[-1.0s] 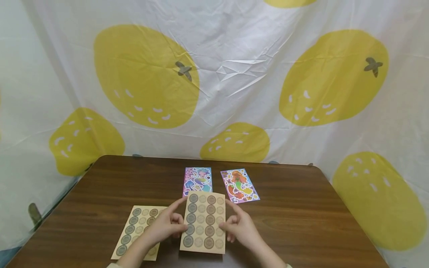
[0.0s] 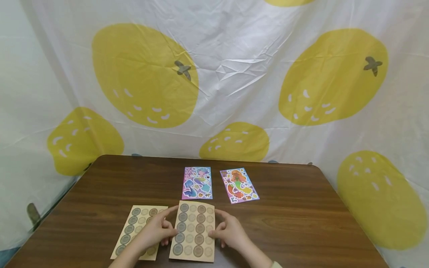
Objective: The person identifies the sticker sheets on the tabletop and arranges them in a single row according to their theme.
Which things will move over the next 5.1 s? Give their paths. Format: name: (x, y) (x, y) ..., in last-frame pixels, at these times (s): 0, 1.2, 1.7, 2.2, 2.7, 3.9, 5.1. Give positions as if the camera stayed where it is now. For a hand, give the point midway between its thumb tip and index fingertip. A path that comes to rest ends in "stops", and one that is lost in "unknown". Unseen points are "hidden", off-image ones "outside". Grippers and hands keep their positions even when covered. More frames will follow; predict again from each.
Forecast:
left hand: (184, 213) (182, 218) (183, 219) (183, 219) (183, 219) (184, 194) (187, 178)
right hand: (214, 215) (210, 216) (209, 219) (209, 219) (209, 219) (217, 199) (215, 180)

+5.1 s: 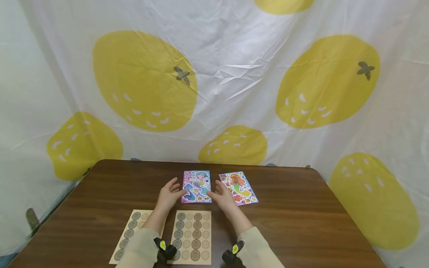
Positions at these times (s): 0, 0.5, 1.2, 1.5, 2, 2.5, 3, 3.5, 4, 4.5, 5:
blue-haired mermaid sticker sheet: (196, 187) (196, 187) (196, 186) (196, 185) (196, 186) (198, 184) (199, 185) (200, 184) (202, 180) stops
left hand: (186, 181) (189, 180) (190, 181) (190, 181) (189, 180) (191, 180) (194, 181) (196, 181) (198, 179) stops

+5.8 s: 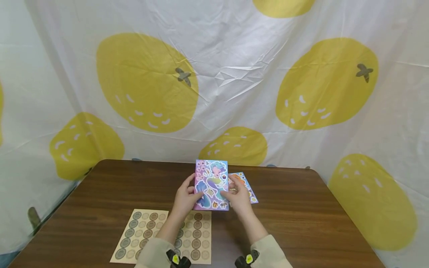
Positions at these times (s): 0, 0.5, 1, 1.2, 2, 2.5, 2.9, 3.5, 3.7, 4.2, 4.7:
blue-haired mermaid sticker sheet: (211, 185) (215, 188) (219, 193) (221, 196) (232, 208) (240, 217) (244, 225) (248, 231) (249, 232) (250, 236) (251, 236)
left hand: (203, 180) (205, 182) (208, 186) (209, 188) (218, 197) (225, 205) (230, 212) (234, 218) (234, 220) (235, 223) (236, 225)
right hand: (226, 181) (230, 182) (233, 186) (236, 188) (246, 198) (253, 205) (257, 211) (260, 217) (261, 218) (261, 221) (261, 223)

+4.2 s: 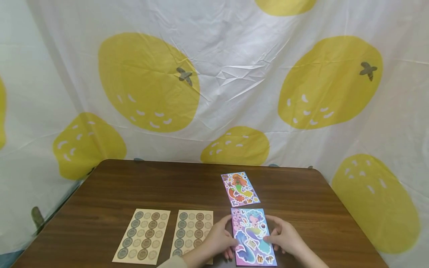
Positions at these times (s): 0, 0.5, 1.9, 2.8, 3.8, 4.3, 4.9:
left hand: (237, 223) (238, 225) (238, 226) (239, 221) (233, 199) (231, 192) (230, 187)
right hand: (263, 221) (263, 223) (262, 224) (264, 220) (265, 197) (262, 189) (257, 185)

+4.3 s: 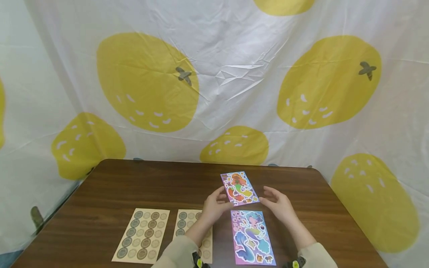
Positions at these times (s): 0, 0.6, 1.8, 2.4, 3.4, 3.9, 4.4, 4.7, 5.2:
left hand: (230, 192) (229, 187) (230, 184) (231, 184) (233, 183) (235, 183) stops
right hand: (261, 189) (256, 184) (253, 183) (253, 182) (249, 184) (249, 183) (251, 184) (253, 184) (258, 186)

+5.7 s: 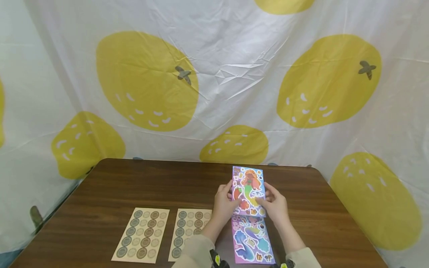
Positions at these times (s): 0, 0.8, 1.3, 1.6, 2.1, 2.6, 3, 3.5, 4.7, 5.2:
orange-haired mermaid sticker sheet: (249, 191) (255, 197) (261, 201) (265, 204) (271, 212) (279, 218) (286, 225) (290, 231) (292, 235) (291, 236)
left hand: (238, 187) (244, 190) (247, 193) (250, 196) (256, 202) (262, 209) (268, 215) (271, 221) (273, 225) (273, 226)
right hand: (260, 188) (267, 190) (273, 194) (276, 197) (282, 203) (290, 209) (296, 214) (300, 220) (301, 224) (299, 225)

